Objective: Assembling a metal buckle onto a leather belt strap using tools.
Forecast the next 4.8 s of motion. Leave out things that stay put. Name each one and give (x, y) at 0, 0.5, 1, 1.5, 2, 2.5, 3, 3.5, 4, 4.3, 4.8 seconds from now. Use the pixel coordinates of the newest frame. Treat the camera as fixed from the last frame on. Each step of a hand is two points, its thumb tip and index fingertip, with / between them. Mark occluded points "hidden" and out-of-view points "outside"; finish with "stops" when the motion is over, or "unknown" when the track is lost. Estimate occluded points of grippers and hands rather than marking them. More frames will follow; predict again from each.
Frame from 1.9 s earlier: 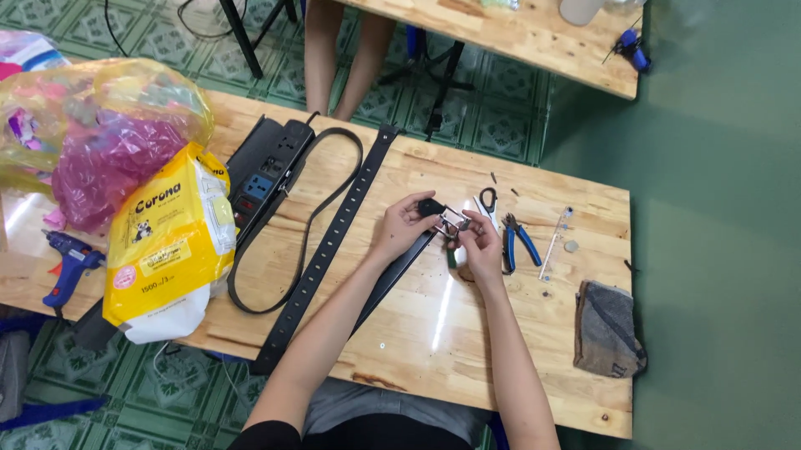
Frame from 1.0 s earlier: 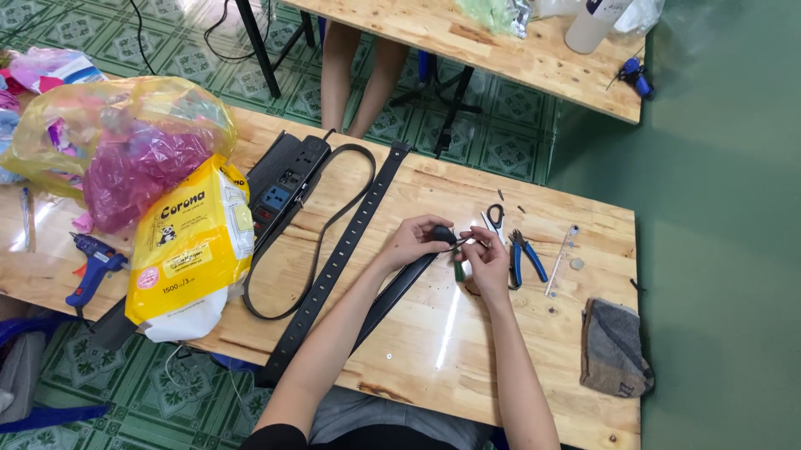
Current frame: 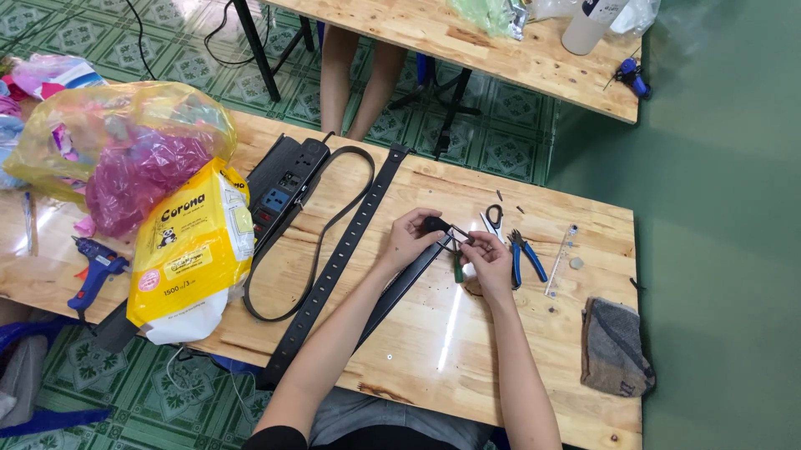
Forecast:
metal belt buckle: (458, 239) (458, 240) (452, 243) (452, 245) (450, 246) (450, 247) (449, 248) (450, 246) (451, 248) (447, 244) (480, 247)
right hand: (463, 247)/(470, 232) (463, 246)/(468, 230) (450, 256)/(459, 234) (447, 259)/(455, 235) (447, 257)/(455, 236) (446, 258)/(454, 238) (443, 263)/(453, 235) (448, 258)/(458, 228) (444, 263)/(450, 233) (446, 263)/(451, 236) (466, 241)/(464, 238)

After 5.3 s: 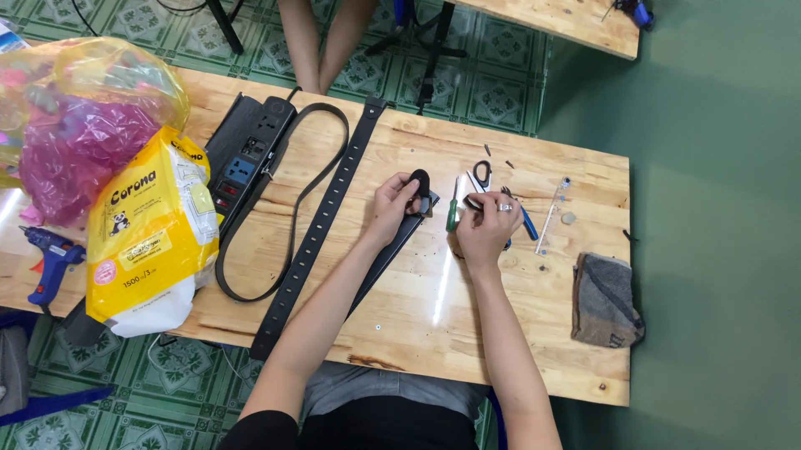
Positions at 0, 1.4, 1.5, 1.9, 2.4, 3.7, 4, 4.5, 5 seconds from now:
metal belt buckle: (486, 205) (460, 218) (459, 218) (459, 221) (460, 221) (457, 224) (464, 224) (464, 222) (476, 211)
left hand: (416, 182)/(420, 183) (441, 206)/(441, 193) (442, 210)/(442, 194) (433, 198)/(440, 191) (432, 197)/(444, 191) (430, 204)/(440, 200) (437, 212)/(444, 206) (436, 211)/(441, 197) (434, 221)/(430, 199)
right hand: (474, 211)/(471, 201) (440, 215)/(455, 196) (440, 217)/(454, 198) (441, 217)/(453, 200) (441, 216)/(452, 201) (439, 222)/(452, 207) (456, 210)/(449, 207) (443, 213)/(448, 209) (471, 200)/(472, 196)

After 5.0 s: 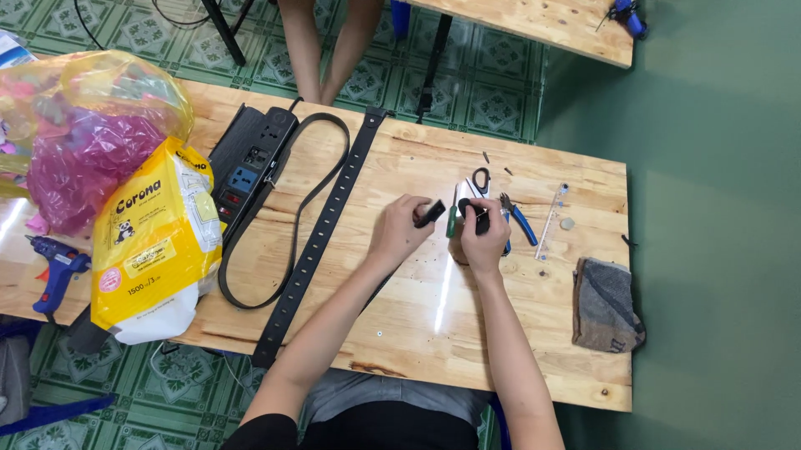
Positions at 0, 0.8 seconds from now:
left hand: (434, 227)/(430, 205) (445, 227)/(445, 213)
right hand: (471, 205)/(472, 202) (459, 217)/(468, 206)

